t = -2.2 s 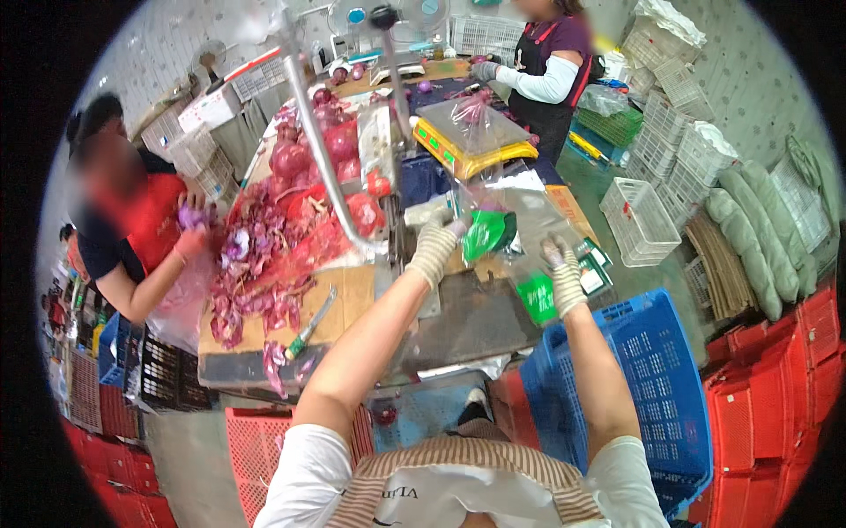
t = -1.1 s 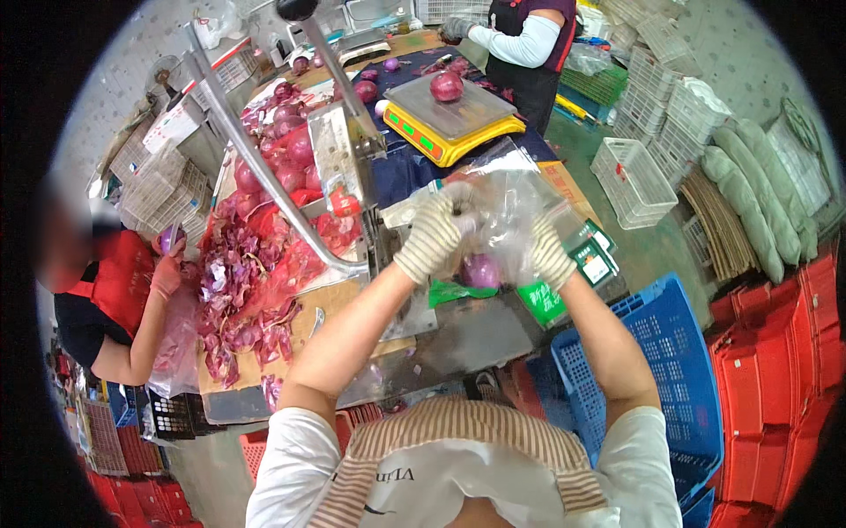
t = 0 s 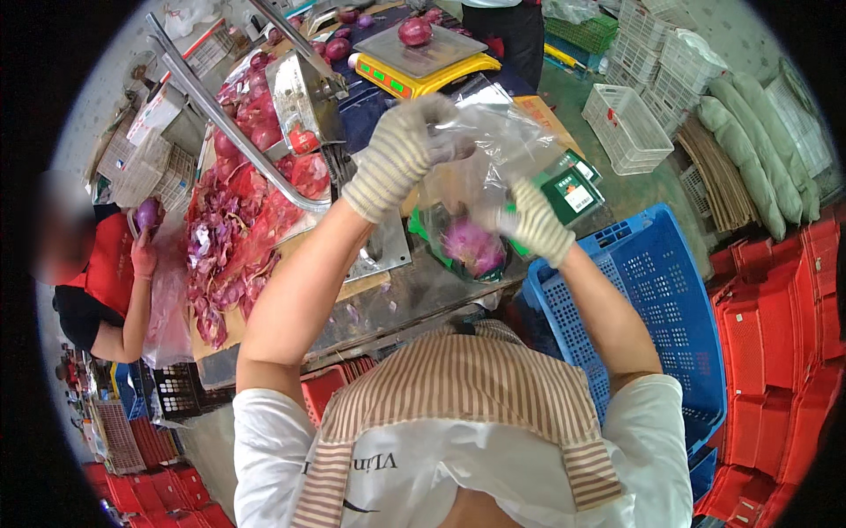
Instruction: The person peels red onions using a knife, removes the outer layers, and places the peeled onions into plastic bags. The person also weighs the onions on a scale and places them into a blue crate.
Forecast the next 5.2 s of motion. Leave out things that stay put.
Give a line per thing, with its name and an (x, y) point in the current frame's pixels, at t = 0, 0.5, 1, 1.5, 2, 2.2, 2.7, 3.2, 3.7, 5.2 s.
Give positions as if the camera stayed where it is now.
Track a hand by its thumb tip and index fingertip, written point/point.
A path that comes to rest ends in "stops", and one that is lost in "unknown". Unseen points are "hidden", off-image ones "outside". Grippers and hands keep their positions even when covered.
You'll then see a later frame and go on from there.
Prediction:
clear and green plastic bag with a peeled purple onion: (476, 218) (479, 197) (461, 193) (460, 228) (468, 222) (465, 214) (455, 225) (445, 291) (448, 298) (412, 228)
left hand: (464, 150)/(455, 120) (425, 85)/(421, 74) (434, 60)/(434, 51) (477, 187)/(466, 162) (397, 110)/(413, 154) (388, 116)/(406, 156) (397, 141)/(413, 167) (395, 86)/(410, 93) (420, 290)/(434, 254) (351, 243)/(352, 237)
right hand: (479, 210)/(491, 155) (512, 87)/(500, 90) (486, 36)/(470, 66) (413, 55)/(392, 86) (507, 192)/(446, 201) (533, 187)/(471, 189) (519, 202)/(498, 174) (448, 264)/(433, 273) (441, 304)/(415, 295) (386, 225)/(388, 217)

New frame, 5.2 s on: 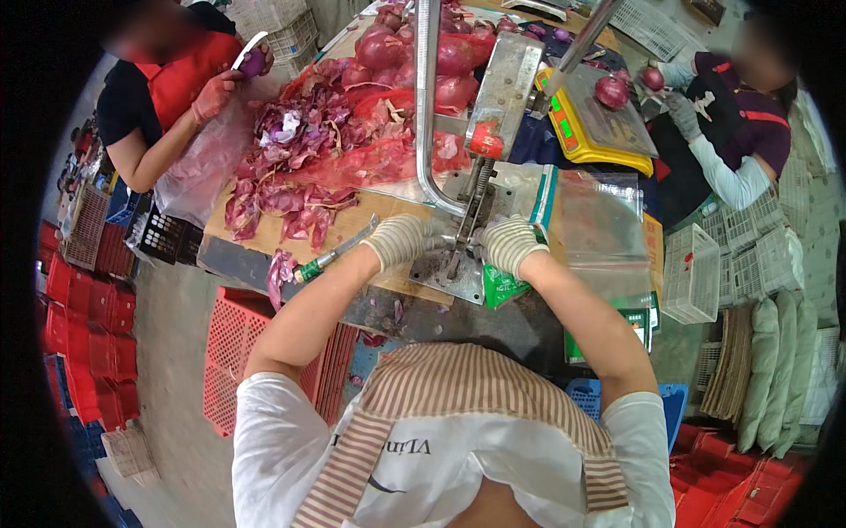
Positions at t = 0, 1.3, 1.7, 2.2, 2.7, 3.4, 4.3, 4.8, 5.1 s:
clear and green plastic bag with a peeled purple onion: (502, 271) (507, 256) (503, 262) (501, 250) (518, 336) (621, 468) (588, 472) (656, 468) (656, 468)
metal sealer lever with black knob: (590, 33) (533, 161) (517, 255) (548, 250) (590, 23) stops
left hand: (441, 244)/(442, 236) (451, 264)/(447, 259) (450, 273)/(443, 271) (455, 259)/(448, 262) (537, 330)/(539, 317) (507, 367)/(512, 359) (501, 378)/(511, 361) (507, 361)/(504, 352) (491, 349)/(491, 339)
right hand: (482, 251)/(487, 244) (590, 267)/(605, 261) (492, 301)/(495, 301) (571, 231)/(549, 237) (528, 315)/(536, 289) (652, 463)/(651, 459) (630, 462)/(632, 462) (689, 441)/(700, 451) (692, 398)/(697, 398)

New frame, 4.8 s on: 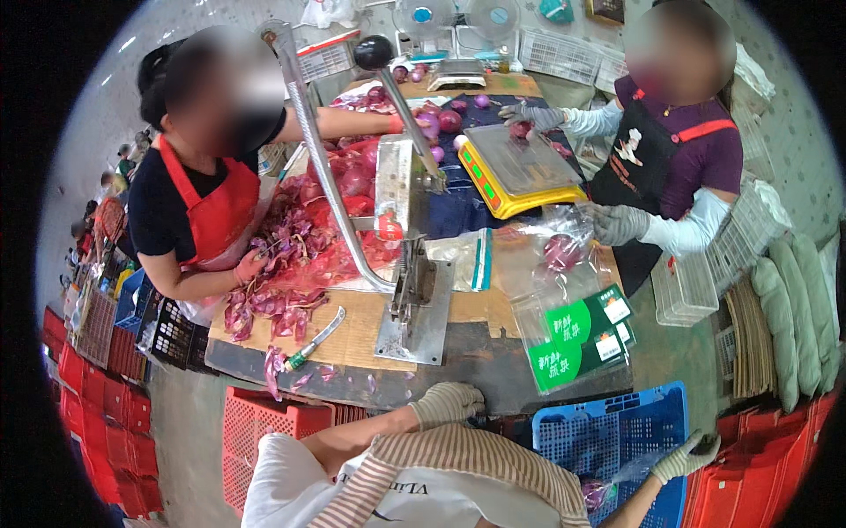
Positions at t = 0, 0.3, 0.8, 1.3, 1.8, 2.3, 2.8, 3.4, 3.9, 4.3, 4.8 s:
clear and green plastic bag with two red onions: (571, 280) (571, 280) (571, 280) (571, 280) (508, 325) (530, 326) (519, 349) (519, 340) (504, 360) (514, 353) (521, 351)
left hand: (478, 409)/(477, 403) (460, 401)/(461, 394) (452, 381)/(453, 377) (476, 362)/(483, 344) (510, 268)/(484, 238) (504, 269)/(510, 266) (514, 311)/(522, 305) (490, 267)/(490, 278) (527, 256)/(521, 249) (521, 346)/(528, 323) (556, 322)/(559, 320)
right hand: (703, 431)/(720, 436) (684, 390)/(693, 387) (661, 354)/(660, 351) (654, 346)/(658, 339) (525, 296)/(550, 269) (565, 323)/(571, 307) (542, 355)/(562, 298) (594, 301)/(585, 293) (549, 263)/(523, 259) (532, 268)/(516, 239) (500, 354)/(490, 331)

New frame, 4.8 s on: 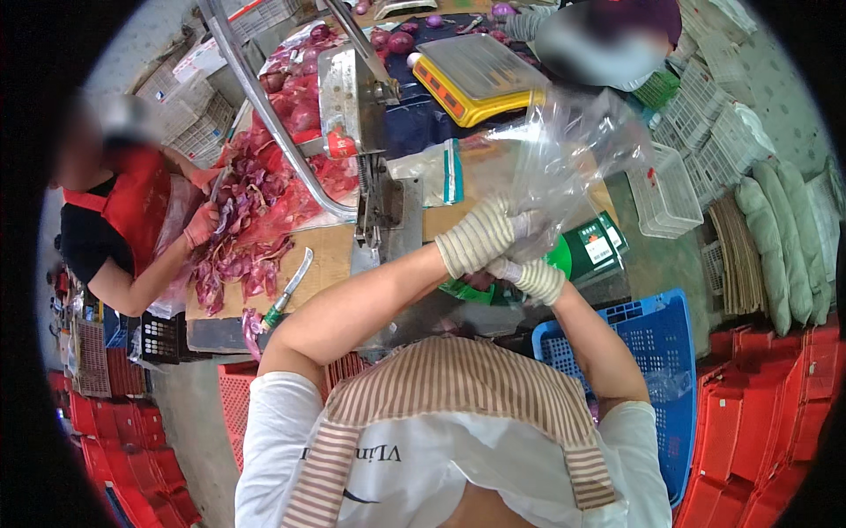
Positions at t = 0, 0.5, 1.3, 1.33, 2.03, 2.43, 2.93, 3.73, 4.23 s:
clear and green plastic bag with two red onions: (509, 261) (458, 311) (450, 315) (450, 316) (450, 256) (431, 242) (427, 227) (438, 231) (449, 241)
metal sealer lever with black knob: (354, 33) (354, 33) (354, 33) (354, 33) (354, 33) (354, 33) (354, 33) (390, 179) (427, 229)
left hand: (545, 222)/(547, 221) (460, 295)/(500, 273) (449, 317)/(479, 288) (445, 316)/(471, 288) (413, 247)/(417, 254) (370, 247)/(374, 252) (380, 259)/(378, 256) (381, 261)/(377, 263) (386, 263)/(384, 260)
right hand: (485, 267)/(471, 244) (437, 248)/(439, 242) (441, 335)/(431, 321) (439, 333)/(430, 318) (443, 244)/(440, 234) (403, 245)/(405, 232) (407, 245)/(408, 223) (407, 269)/(426, 260) (422, 285)/(422, 283)

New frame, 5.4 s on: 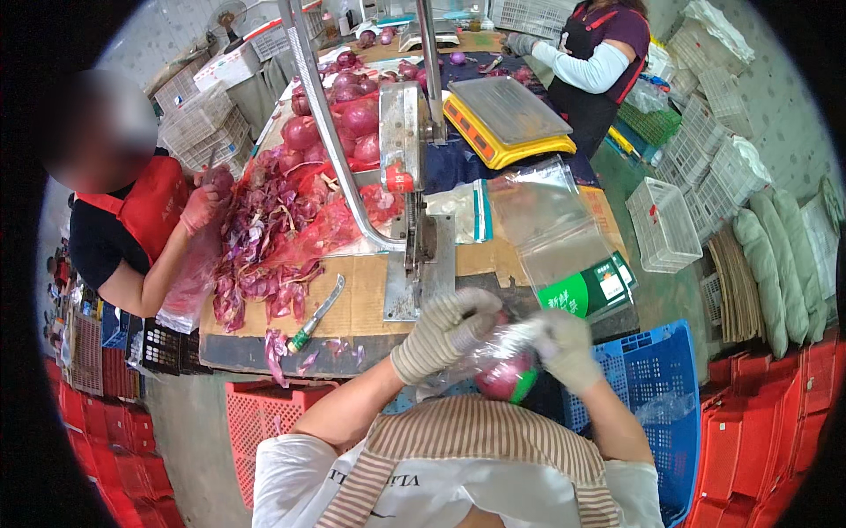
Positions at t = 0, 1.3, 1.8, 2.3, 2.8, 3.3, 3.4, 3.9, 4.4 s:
clear and green plastic bag with two red onions: (504, 366) (623, 412) (618, 405) (611, 393) (598, 375) stops
curved knife with green handle: (317, 314) (317, 314) (317, 314) (317, 314) (316, 295) (331, 150) (331, 136) (323, 131) (337, 127)
left hand: (487, 320)/(493, 313) (475, 342)/(476, 336) (443, 345)/(444, 337) (357, 347)/(349, 332) (316, 321)/(309, 302) (330, 152)/(331, 163) (330, 139)/(333, 151) (324, 132)/(331, 145) (340, 130)/(346, 144)
right hand: (534, 335)/(534, 326) (658, 376)/(676, 374) (659, 286)/(660, 281) (618, 267)/(613, 265) (541, 288)/(541, 286) (545, 329)/(544, 334) (544, 335)/(542, 341) (517, 325)/(515, 331) (513, 321)/(516, 326)

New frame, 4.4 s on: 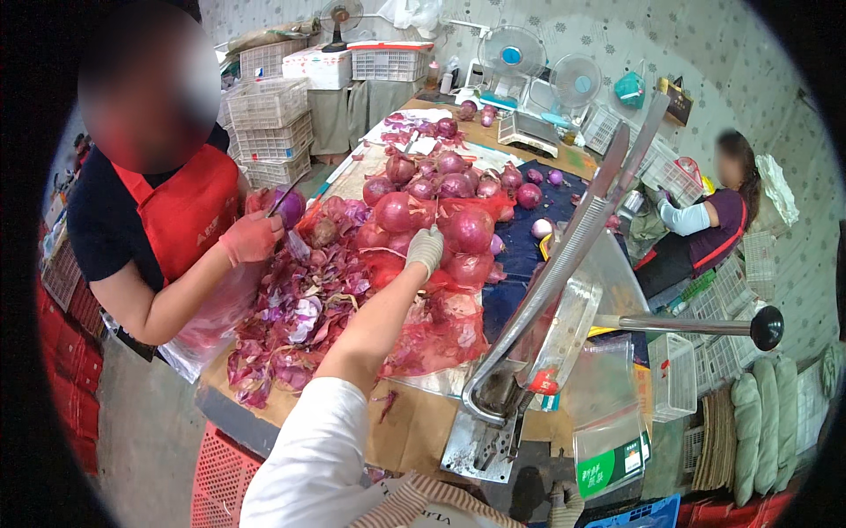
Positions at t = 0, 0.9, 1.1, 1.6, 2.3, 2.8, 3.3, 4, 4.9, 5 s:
curved knife with green handle: (436, 222) (431, 159) (408, 143) (425, 136) (362, 165) (313, 361) (353, 461) (376, 447) (372, 445) (367, 459)
large unpeeled red onion: hidden hidden hidden (427, 167) (414, 274) (424, 440) (412, 434) (412, 427) (397, 426) (403, 425)
left hand: (439, 228)/(436, 242) (416, 168)/(413, 166) (410, 162)/(409, 158) (413, 148)/(408, 149) (404, 202)/(397, 195) (363, 387)/(370, 375) (360, 467)/(353, 452) (372, 464)/(362, 458) (370, 463)/(359, 460) (364, 474)/(353, 471)
right hand: (559, 490)/(556, 491) (526, 505)/(533, 500) (525, 504)/(536, 499) (528, 508)/(533, 510) (477, 482)/(463, 469) (468, 428)/(415, 420) (407, 444)/(422, 407) (399, 444)/(414, 404) (395, 445)/(400, 404) (400, 444)/(406, 404)

